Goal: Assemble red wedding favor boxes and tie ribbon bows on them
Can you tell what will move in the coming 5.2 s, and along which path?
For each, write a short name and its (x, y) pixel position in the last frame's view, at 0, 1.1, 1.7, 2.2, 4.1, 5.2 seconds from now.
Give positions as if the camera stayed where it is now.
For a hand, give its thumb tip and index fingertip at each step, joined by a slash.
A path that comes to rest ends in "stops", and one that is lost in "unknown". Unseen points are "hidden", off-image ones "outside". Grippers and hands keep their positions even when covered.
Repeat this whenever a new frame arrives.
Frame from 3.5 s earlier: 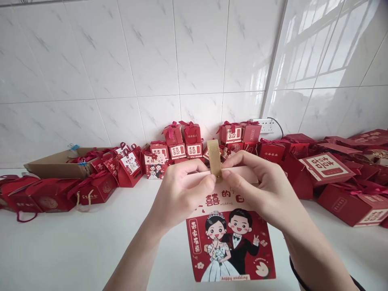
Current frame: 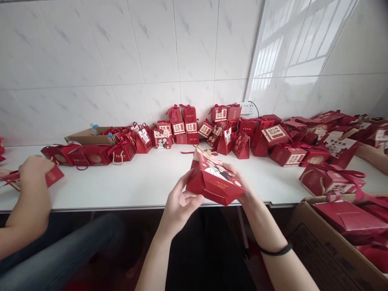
red bride-and-groom favor box with gold loop handle: (213, 178) (208, 198) (218, 192) (224, 200) (202, 194) (223, 200)
left hand: (205, 194)/(196, 170) (225, 225)/(191, 198) (196, 198)/(203, 181) (198, 203)/(200, 185) (190, 196)/(194, 185) unknown
right hand: (221, 163)/(213, 164) (222, 175)/(203, 188) (236, 171)/(231, 185) (266, 194)/(272, 184) (243, 187)/(247, 200) (247, 189)/(231, 186)

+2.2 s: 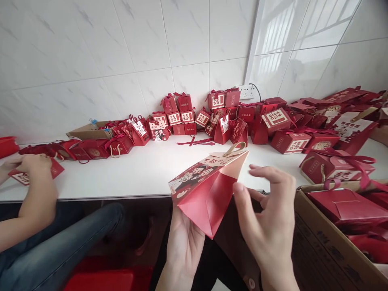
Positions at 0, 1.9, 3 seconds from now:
red bride-and-groom favor box with gold loop handle: (206, 190) (188, 184) (206, 190)
right hand: (238, 184)/(247, 173) (221, 177)/(226, 189) (228, 178)/(217, 175)

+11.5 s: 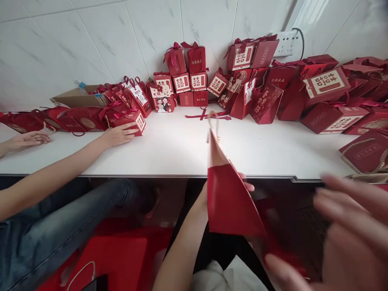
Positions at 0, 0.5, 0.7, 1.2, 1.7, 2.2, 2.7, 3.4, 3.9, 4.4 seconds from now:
red bride-and-groom favor box with gold loop handle: hidden (261, 230) (267, 230) (274, 228) (276, 230) (276, 229) (276, 229) (279, 233) (345, 236) (310, 241)

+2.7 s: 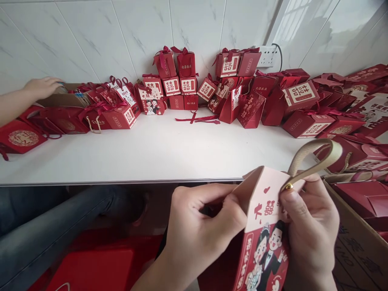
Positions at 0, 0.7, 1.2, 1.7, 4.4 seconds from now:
red bride-and-groom favor box with gold loop handle: (261, 234) (263, 238) (321, 236) (292, 243) (265, 198)
right hand: (282, 186)/(287, 185) (285, 189)/(292, 193) (274, 170)/(250, 168) (292, 178)/(260, 176) unknown

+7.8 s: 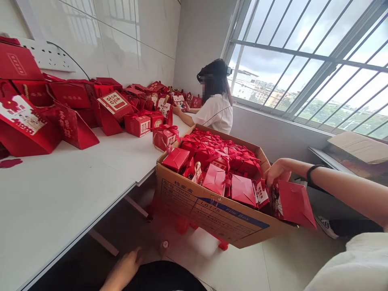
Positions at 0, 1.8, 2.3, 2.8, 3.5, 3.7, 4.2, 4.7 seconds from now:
left hand: (139, 256)/(140, 250) outside unknown

